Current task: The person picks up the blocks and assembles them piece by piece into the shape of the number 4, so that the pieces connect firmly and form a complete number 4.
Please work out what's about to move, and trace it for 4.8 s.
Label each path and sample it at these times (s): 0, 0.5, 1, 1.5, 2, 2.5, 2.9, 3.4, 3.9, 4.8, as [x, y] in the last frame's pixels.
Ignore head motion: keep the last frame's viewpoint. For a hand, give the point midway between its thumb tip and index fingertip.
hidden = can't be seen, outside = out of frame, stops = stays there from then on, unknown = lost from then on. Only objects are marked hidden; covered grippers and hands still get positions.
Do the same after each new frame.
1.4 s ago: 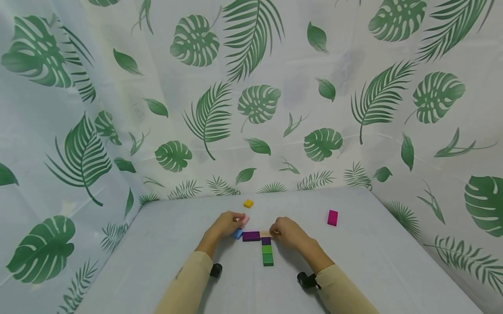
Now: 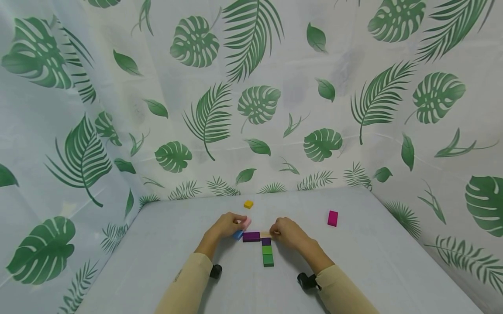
left hand: [255, 220] [255, 221] [255, 221] [256, 221] [257, 221] [256, 222] [254, 220] [249, 207] [253, 201] [260, 205]

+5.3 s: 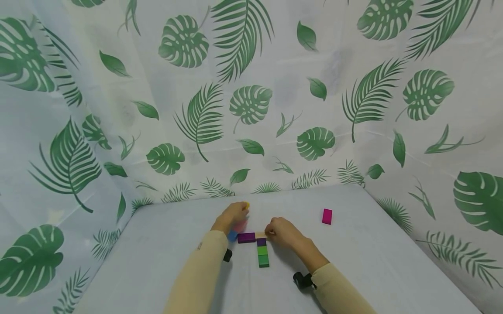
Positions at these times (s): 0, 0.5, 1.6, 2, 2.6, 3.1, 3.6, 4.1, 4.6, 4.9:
yellow block: [247, 206] [248, 211] [251, 214] [251, 215] stops

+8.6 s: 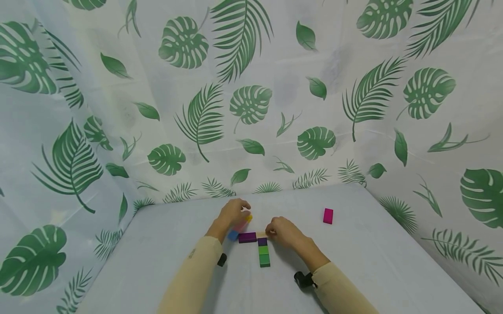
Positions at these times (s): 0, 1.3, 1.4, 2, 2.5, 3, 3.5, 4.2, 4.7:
magenta block: [329, 215] [329, 215] [329, 215] [329, 215] [329, 215] [327, 214] [326, 213] [322, 216] [297, 216]
left hand: [258, 210] [261, 236] stops
right hand: [277, 234] [276, 234] [276, 234] [280, 224] [299, 213] [319, 207] [329, 210] [329, 214] [304, 214]

